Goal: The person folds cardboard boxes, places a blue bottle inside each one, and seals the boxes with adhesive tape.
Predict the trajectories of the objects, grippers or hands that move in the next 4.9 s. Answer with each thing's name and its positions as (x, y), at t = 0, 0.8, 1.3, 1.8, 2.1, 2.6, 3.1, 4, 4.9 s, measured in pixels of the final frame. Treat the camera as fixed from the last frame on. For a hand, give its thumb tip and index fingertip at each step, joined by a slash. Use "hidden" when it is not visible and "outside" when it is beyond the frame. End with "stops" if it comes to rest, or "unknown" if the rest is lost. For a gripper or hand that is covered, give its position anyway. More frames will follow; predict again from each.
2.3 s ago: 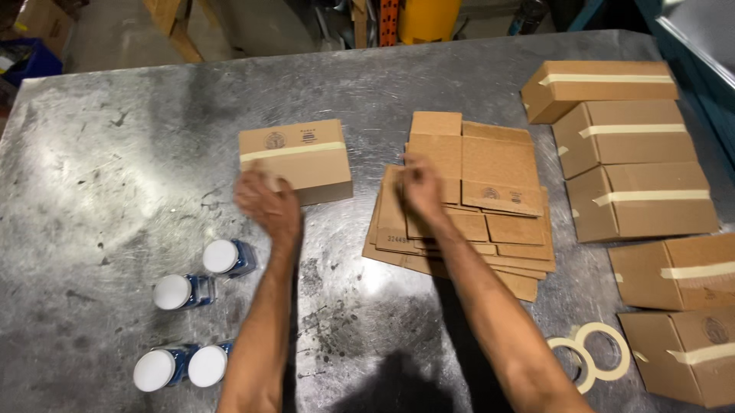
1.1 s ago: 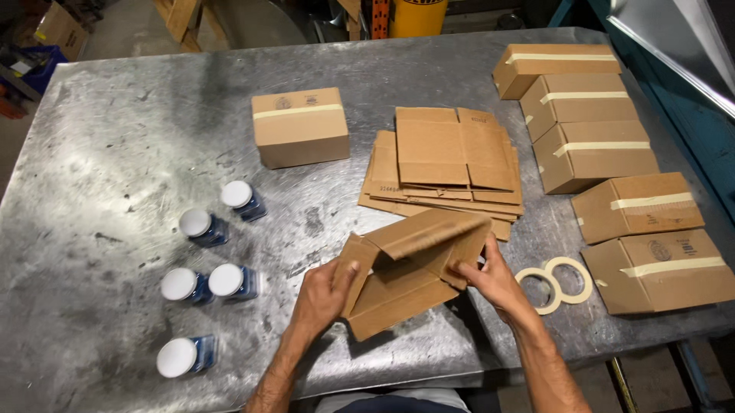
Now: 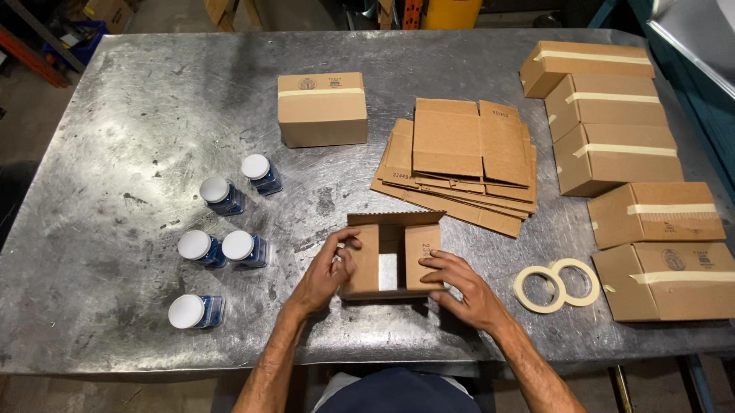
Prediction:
small cardboard box: (393, 257) (395, 263) (395, 273) (396, 272) (391, 271) stops
masking tape roll: (539, 289) (539, 289) (539, 289) (538, 287) (528, 255) (417, 241) (403, 257) (403, 267) (389, 265)
left hand: (351, 262)/(359, 232) (384, 280)/(379, 248) (371, 272)/(376, 262) (372, 277)/(374, 262) (371, 276)/(372, 261) (375, 276)/(373, 261) (382, 251)/(372, 253) (355, 260)/(355, 259) (346, 269)/(345, 281)
right hand: (428, 294)/(421, 281) (451, 276)/(458, 252) (421, 279)/(431, 262) (553, 325)/(548, 302) (529, 270)/(530, 278) (416, 262)/(425, 243) (407, 263)/(405, 245) (402, 276)/(403, 261) (402, 275)/(404, 266)

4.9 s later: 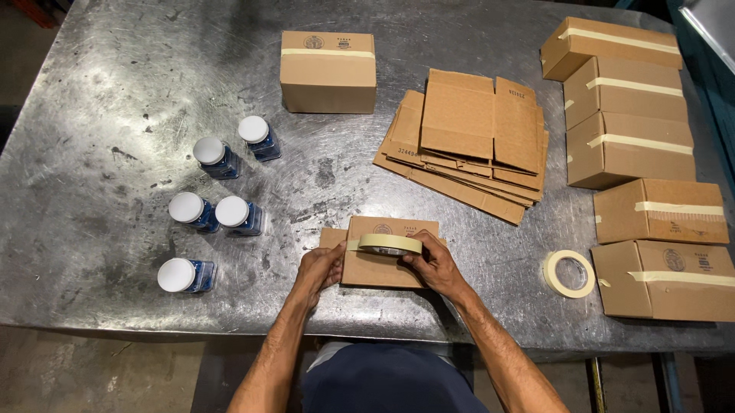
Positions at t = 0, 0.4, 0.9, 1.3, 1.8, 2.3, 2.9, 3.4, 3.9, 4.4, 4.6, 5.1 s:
small cardboard box: (388, 255) (390, 255) (391, 252) (395, 253) (394, 251) (395, 250) (394, 248) (397, 252) (396, 253) (398, 246) (408, 206) (401, 261)
masking tape roll: (390, 244) (386, 247) (473, 251) (468, 252) (469, 255) (481, 256) (493, 256) (533, 282) (532, 288) stops
left hand: (345, 245)/(343, 257) (354, 244)/(342, 257) (354, 241)/(341, 256) (381, 263)/(384, 256) (433, 267)/(444, 250) (448, 251)/(448, 237) (446, 254)/(448, 249) (447, 256)/(451, 214) (465, 256)/(450, 208) (352, 235)/(358, 272) (353, 259)/(353, 211) (364, 280)/(363, 253)
right hand: (402, 256)/(405, 247) (400, 261)/(406, 249) (466, 254)/(466, 249) (453, 255)/(455, 251) (462, 253)/(458, 253) (470, 253)/(465, 254) (477, 246)/(479, 250) (513, 294)/(518, 272) (476, 276)/(481, 265) (448, 239)/(437, 245) (457, 253)/(458, 215) (440, 289)/(450, 257)

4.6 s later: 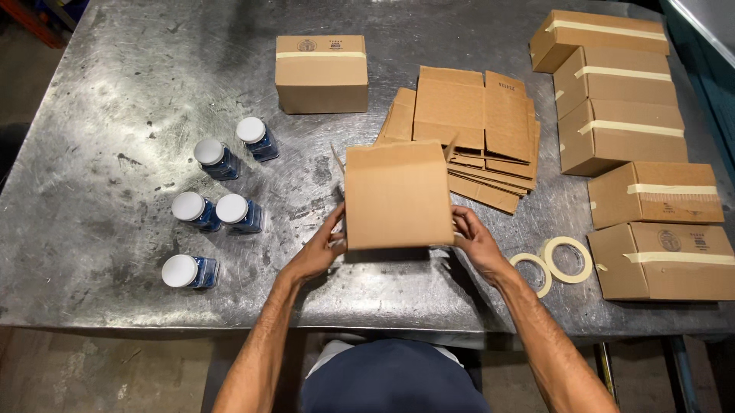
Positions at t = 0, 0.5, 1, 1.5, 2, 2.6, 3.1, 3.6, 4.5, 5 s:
small cardboard box: (397, 197) (396, 254) (398, 252) (393, 243) (388, 242) (388, 249) (387, 246) (387, 245) (390, 245) (391, 239)
blue bottle with white lid: (238, 212) (238, 212) (238, 212) (238, 212) (238, 212) (238, 212) (239, 210) (241, 215) (393, 247) (381, 243)
left hand: (345, 249)/(344, 204) (359, 273)/(358, 247) (384, 287)/(375, 250) (378, 302)/(369, 287) (375, 292)/(346, 236) (375, 296)/(338, 247) (254, 226)/(234, 199) (246, 224)/(229, 197) (395, 267)/(391, 230) (376, 235)/(374, 211)
right hand: (447, 241)/(447, 205) (436, 281)/(445, 248) (444, 239)/(445, 224) (442, 209)/(437, 202) (427, 223)/(416, 202) (427, 214)/(413, 203) (422, 212)/(410, 203) (424, 212)/(412, 203) (426, 211)/(415, 203) (426, 214)/(417, 195)

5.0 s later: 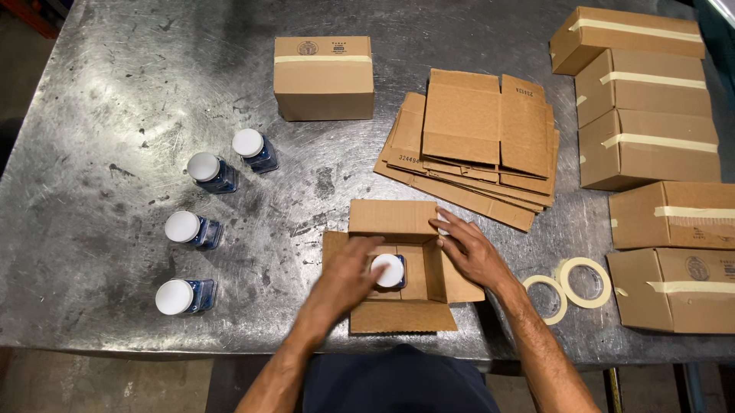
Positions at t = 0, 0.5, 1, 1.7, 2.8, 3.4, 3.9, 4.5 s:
masking tape roll: (542, 299) (542, 299) (542, 299) (537, 295) (408, 231) (399, 242) (398, 243) (395, 264)
left hand: (384, 268)/(382, 239) (349, 263)/(330, 225) (351, 267)/(357, 261) (364, 272)/(360, 262) (369, 270)/(363, 257) (365, 251)/(367, 247) (364, 243)/(365, 241) (340, 254)/(343, 254)
right hand: (438, 242)/(428, 221) (465, 278)/(470, 250) (451, 314)/(437, 278) (530, 312)/(526, 287) (425, 245)/(431, 223) (417, 251)/(420, 233) (415, 253)/(418, 236) (403, 273)/(406, 265)

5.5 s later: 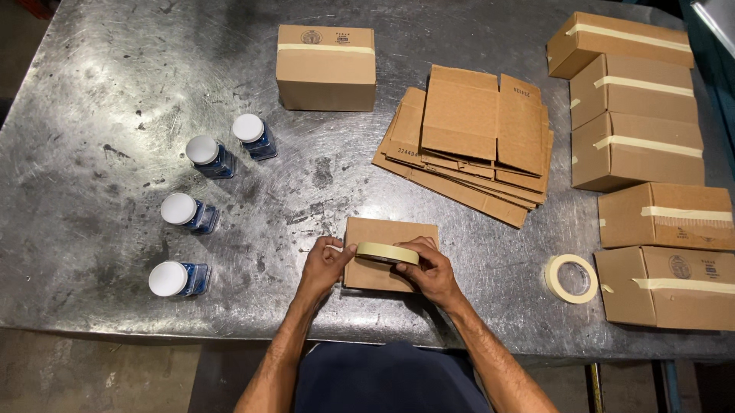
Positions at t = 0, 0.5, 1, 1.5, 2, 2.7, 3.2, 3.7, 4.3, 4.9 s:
masking tape roll: (387, 254) (478, 263) (466, 261) (462, 263) (467, 267) (478, 261) (480, 261) (518, 260) (530, 274) (527, 275)
left hand: (354, 246)/(340, 247) (354, 248)/(339, 249) (354, 248)/(337, 248) (356, 247)/(346, 251) (356, 251)/(354, 244) (443, 254)/(444, 251) (451, 259)/(443, 261) (450, 264)/(449, 251) (441, 263)/(451, 225) (448, 264)/(455, 220)
right hand: (396, 265)/(397, 248) (456, 268)/(452, 251) (451, 267)/(448, 254) (455, 268)/(445, 257) (463, 268)/(455, 247) (466, 257)/(459, 256) (460, 254)/(462, 258) (489, 260)/(498, 252) (506, 288)/(513, 270) (482, 275)/(487, 256)

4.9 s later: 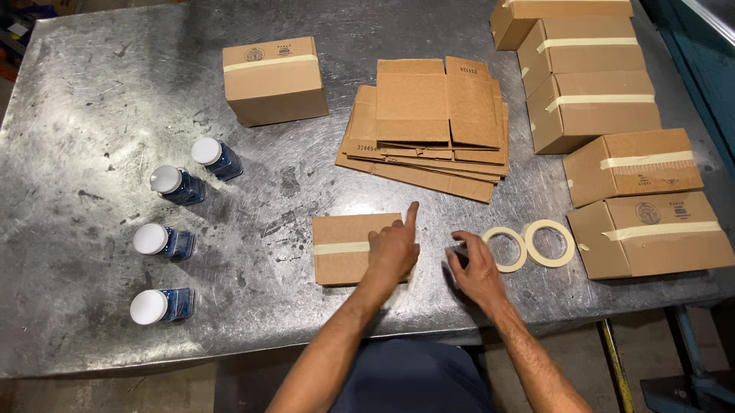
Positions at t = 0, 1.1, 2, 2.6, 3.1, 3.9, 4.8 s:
small cardboard box: (359, 249) (356, 247) (275, 113) (269, 107) stops
cardboard box with printed number: (436, 101) (436, 101) (436, 101) (436, 101) (433, 100) (380, 233) (365, 231)
left hand: (415, 250)/(415, 206) (344, 256)/(316, 237) (261, 121)/(237, 125) (382, 144)/(371, 109) (394, 137)/(402, 123) (321, 248)/(311, 229) (310, 287)/(308, 263)
right hand: (452, 255)/(453, 235) (374, 259)/(389, 241) (294, 121)/(310, 108) (428, 123)/(430, 98) (485, 138)/(497, 131) (421, 206)/(441, 204) (437, 226)/(430, 187)

